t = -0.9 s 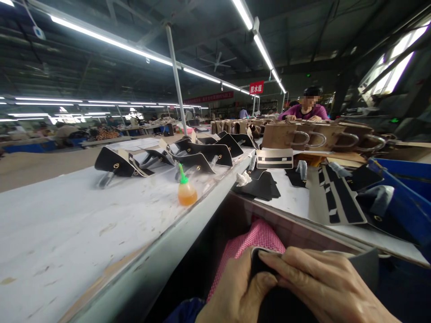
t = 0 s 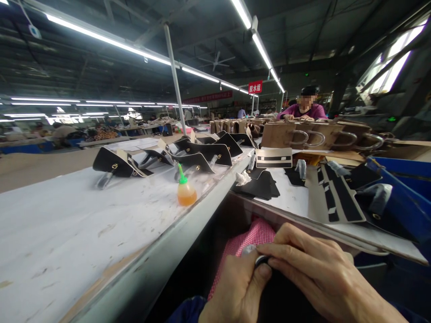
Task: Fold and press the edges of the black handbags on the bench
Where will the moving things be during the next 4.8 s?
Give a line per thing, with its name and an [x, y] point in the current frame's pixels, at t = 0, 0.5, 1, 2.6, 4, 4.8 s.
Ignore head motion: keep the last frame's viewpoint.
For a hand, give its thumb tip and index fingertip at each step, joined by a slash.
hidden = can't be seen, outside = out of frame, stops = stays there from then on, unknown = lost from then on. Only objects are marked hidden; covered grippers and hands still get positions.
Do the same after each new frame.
beige and black handbag flap panel: [283, 283] [267, 258] [271, 236] [278, 255] [280, 257] [298, 266]
black lining piece: [286, 296] [267, 269] [265, 266] [274, 262] [283, 264] [302, 271]
left hand: [269, 260]/[283, 266] [237, 237]/[242, 238] [236, 239]/[247, 232] [224, 240]/[225, 236] [245, 245]/[258, 235] [262, 242]/[274, 241]
right hand: [275, 257]/[257, 253] [275, 244]/[261, 226] [270, 236]/[275, 240] [276, 220]/[263, 225] [312, 226]/[314, 236] [322, 229]/[327, 244]

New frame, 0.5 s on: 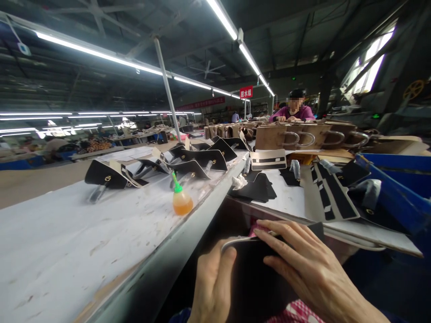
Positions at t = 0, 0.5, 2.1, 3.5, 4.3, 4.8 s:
beige and black handbag flap panel: [263, 265] [266, 241] [275, 260] [276, 263] [294, 271] [294, 258]
black lining piece: [264, 276] [262, 274] [270, 268] [279, 269] [298, 276] [295, 267]
left hand: [233, 245]/[238, 246] [231, 247]/[242, 239] [220, 249]/[221, 244] [242, 252]/[254, 241] [257, 248]/[270, 246] [260, 249]/[273, 244]
right hand: [270, 249]/[256, 232] [265, 241]/[270, 246] [270, 225]/[259, 230] [305, 228]/[308, 237] [313, 231]/[320, 246] [310, 236]/[315, 246]

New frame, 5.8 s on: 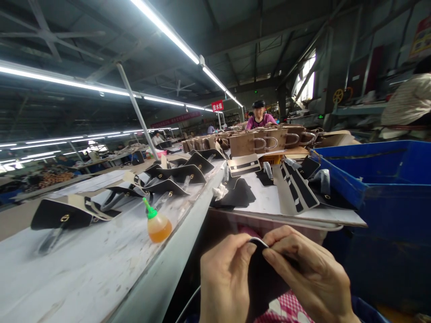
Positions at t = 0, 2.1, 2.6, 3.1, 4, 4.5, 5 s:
beige and black handbag flap panel: [259, 269] [231, 276] [235, 272] [354, 127] hidden hidden hidden
black lining piece: [261, 280] [231, 278] [235, 275] [355, 131] hidden hidden hidden
black lining piece: [236, 195] [236, 195] [236, 195] [236, 195] [237, 195] [233, 240] [253, 235]
right hand: [266, 245]/[271, 262] [205, 258]/[217, 261] [264, 263]/[265, 265] [296, 165]/[292, 167] [235, 211]/[238, 210] [236, 241]/[236, 227] [256, 218]/[253, 224]

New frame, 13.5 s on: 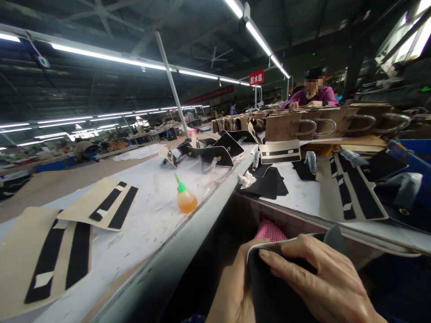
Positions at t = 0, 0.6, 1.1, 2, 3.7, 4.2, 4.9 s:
black lining piece: [283, 289] [284, 292] [285, 292] [276, 296] [272, 274] [268, 276] [280, 280]
beige and black handbag flap panel: [276, 274] [277, 276] [278, 276] [282, 279] [273, 257] [276, 242] [282, 257]
left hand: [264, 264]/[265, 239] [262, 267]/[265, 240] [267, 265]/[264, 239] [248, 255]/[258, 252] [231, 257]/[239, 257] [244, 251]/[251, 258] [247, 259]/[263, 248]
right hand: [285, 261]/[263, 250] [287, 263]/[263, 252] [285, 260]/[262, 249] [274, 259]/[255, 247] [264, 233]/[259, 243] [275, 231]/[278, 236] [272, 237]/[263, 239]

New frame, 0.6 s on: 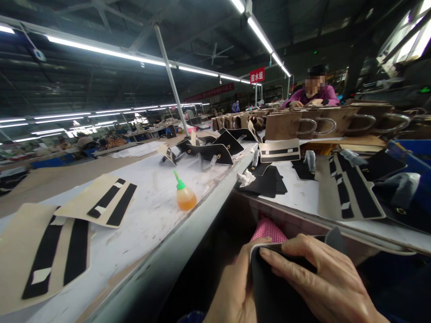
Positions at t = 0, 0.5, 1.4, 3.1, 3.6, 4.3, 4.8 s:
black lining piece: [283, 289] [283, 289] [274, 292] [270, 272] [266, 273] [279, 277] [269, 259]
beige and black handbag flap panel: [276, 274] [277, 274] [281, 277] [272, 255] [275, 240] [281, 255] [272, 232]
left hand: [261, 264]/[264, 238] [266, 263]/[263, 237] [248, 252]/[256, 249] [230, 254]/[238, 254] [243, 248]/[250, 256] [246, 256]/[262, 246] [239, 239]/[245, 233]
right hand: [286, 261]/[262, 250] [284, 258]/[261, 247] [273, 257]/[254, 244] [263, 231]/[258, 240] [275, 229]/[277, 234] [272, 234]/[262, 237] [289, 229]/[284, 219]

